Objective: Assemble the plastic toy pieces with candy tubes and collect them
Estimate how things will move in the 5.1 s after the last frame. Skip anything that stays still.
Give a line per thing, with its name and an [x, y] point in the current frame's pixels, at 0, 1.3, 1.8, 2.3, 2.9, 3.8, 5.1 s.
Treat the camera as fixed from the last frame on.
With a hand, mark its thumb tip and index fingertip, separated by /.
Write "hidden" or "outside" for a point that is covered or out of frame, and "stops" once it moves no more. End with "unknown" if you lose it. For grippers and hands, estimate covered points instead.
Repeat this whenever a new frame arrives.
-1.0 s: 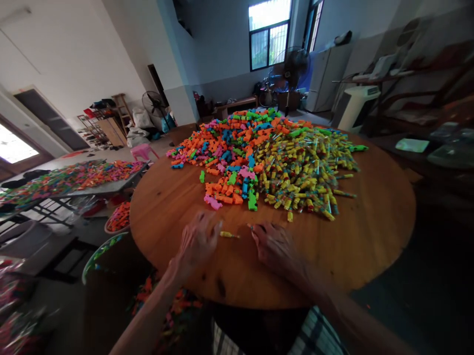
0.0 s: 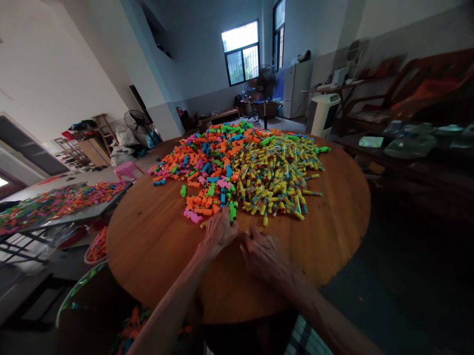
green plastic toy piece: [233, 210] [240, 232] [240, 239] [243, 242] [244, 243] hidden hidden
yellow candy tube: [245, 234] hidden [256, 244] [251, 244] [252, 243] hidden hidden
left hand: [232, 223]/[231, 214] [222, 244]/[238, 228] [231, 245]/[247, 237] [236, 244]/[238, 246] [234, 242]/[236, 245] unknown
right hand: [246, 246]/[245, 246] [255, 248]/[246, 242] [268, 256]/[260, 251] [262, 255]/[254, 252] [268, 261]/[257, 253] [247, 245]/[245, 239] [211, 229]/[205, 228]

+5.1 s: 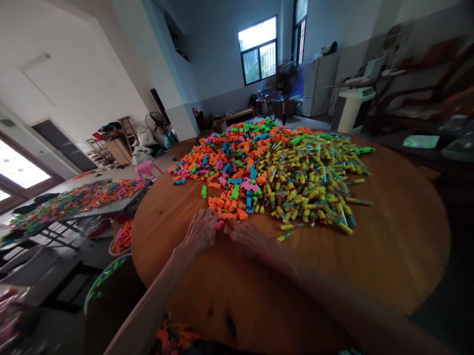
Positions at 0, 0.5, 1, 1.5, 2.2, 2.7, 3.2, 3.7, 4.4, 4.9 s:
yellow candy tube: hidden [230, 232] [228, 230] hidden hidden [173, 261] hidden hidden hidden hidden
pink plastic toy piece: [219, 225] [223, 238] [220, 234] [221, 233] [221, 234] [165, 274] hidden hidden hidden hidden
orange plastic toy piece: hidden hidden hidden hidden hidden hidden hidden hidden [238, 247] [243, 260]
yellow candy tube: [285, 236] [285, 236] [285, 236] [285, 236] [285, 236] [282, 248] stops
left hand: [210, 229]/[218, 222] [218, 238]/[222, 241] [215, 232]/[215, 243] [217, 230]/[216, 239] [220, 235]/[219, 235] [179, 261]/[180, 249] [237, 217]/[244, 214] [251, 244]/[256, 235] [240, 252]/[238, 249] [247, 264]/[247, 260]
right hand: [237, 234]/[230, 232] [243, 241]/[237, 240] [235, 235]/[232, 237] unknown

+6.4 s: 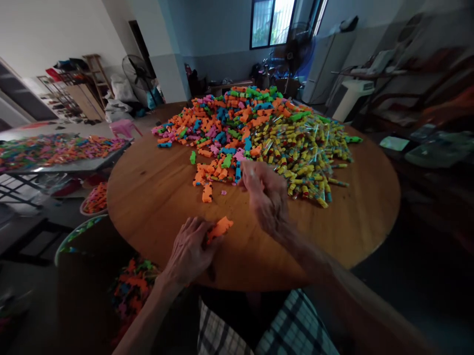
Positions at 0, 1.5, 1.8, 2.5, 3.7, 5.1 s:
orange plastic toy piece: [220, 228] [228, 228] [229, 227] [231, 227] [231, 228] [233, 239]
yellow candy tube: [250, 173] [245, 224] [240, 223] [240, 225] [240, 227] [247, 244]
left hand: [221, 237]/[216, 228] [228, 231]/[232, 228] [229, 231]/[232, 230] [228, 230]/[232, 228] [227, 229]/[230, 229] [231, 243]/[235, 238]
right hand: [251, 165]/[243, 184] [257, 230]/[249, 227] [252, 232]/[242, 228] [249, 235]/[240, 234] [247, 239]/[240, 236] [251, 248]/[244, 254]

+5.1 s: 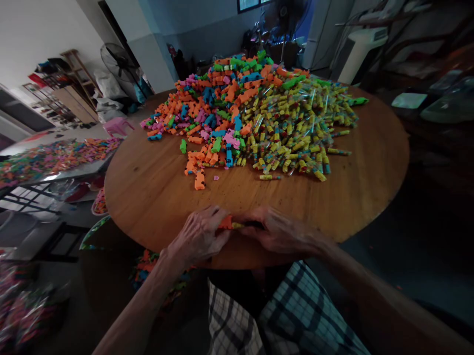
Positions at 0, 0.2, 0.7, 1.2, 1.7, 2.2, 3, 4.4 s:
orange plastic toy piece: [226, 223] [233, 226] [235, 231] [230, 232] hidden hidden hidden hidden
orange plastic toy piece: [199, 179] [199, 179] [199, 179] [199, 179] [199, 179] [203, 180] [214, 190] [230, 213]
yellow candy tube: [268, 177] [268, 177] [268, 177] [268, 177] hidden hidden [252, 192] [234, 211]
left hand: [225, 227]/[228, 221] [228, 228]/[231, 225] [238, 231]/[238, 234] [232, 235]/[232, 235] [133, 238]/[122, 227] [196, 185]/[200, 179] [210, 185]/[212, 191] [232, 216]/[235, 215]
right hand: [242, 229]/[236, 236] [243, 224]/[245, 239] [244, 233]/[258, 245] [237, 236]/[246, 248] [263, 181]/[263, 182] [268, 189]/[265, 189] [259, 196]/[253, 196] [238, 209]/[239, 219]

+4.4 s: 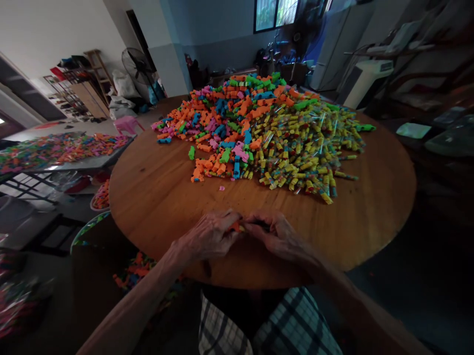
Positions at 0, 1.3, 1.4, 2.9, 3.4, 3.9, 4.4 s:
orange plastic toy piece: [235, 227] [229, 242] [228, 242] hidden hidden hidden hidden
yellow candy tube: [241, 228] [231, 240] [230, 241] hidden hidden hidden hidden
blue plastic toy piece: [236, 170] [236, 170] [236, 170] [228, 190] [223, 214] stops
yellow candy tube: hidden hidden hidden hidden hidden [240, 191] [233, 208]
left hand: [237, 231]/[239, 230] [229, 241]/[229, 243] [229, 241]/[229, 244] [172, 238]/[171, 223] [221, 217]/[220, 220] [221, 214]/[222, 215] [223, 221]/[222, 215]
right hand: [245, 225]/[244, 235] [238, 237]/[240, 246] [237, 238]/[240, 247] [235, 194]/[229, 193] [253, 189]/[246, 187] [249, 196]/[244, 198] [239, 212]/[232, 215]

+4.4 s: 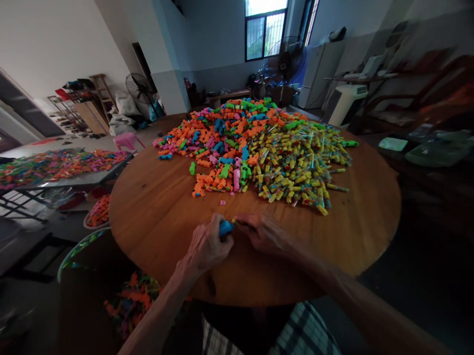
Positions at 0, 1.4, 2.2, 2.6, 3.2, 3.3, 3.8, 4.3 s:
blue plastic toy piece: [225, 229] [224, 238] [225, 235] [225, 237] [223, 240] [224, 242] [221, 240] [223, 232]
yellow candy tube: [235, 222] [230, 236] [234, 236] [233, 237] [232, 242] [233, 243] [229, 243] [239, 227]
left hand: [226, 235]/[225, 229] [220, 242]/[225, 238] [225, 240]/[228, 235] [227, 243]/[230, 239] [226, 246]/[230, 244] [225, 247]/[232, 243] [224, 247]/[228, 247] [226, 238]/[229, 225]
right hand: [241, 226]/[235, 229] [237, 242]/[228, 248] [238, 233]/[236, 244] [236, 238]/[234, 246] [236, 243]/[235, 252] [236, 242]/[236, 254] [236, 249]/[230, 252] [243, 229]/[239, 233]

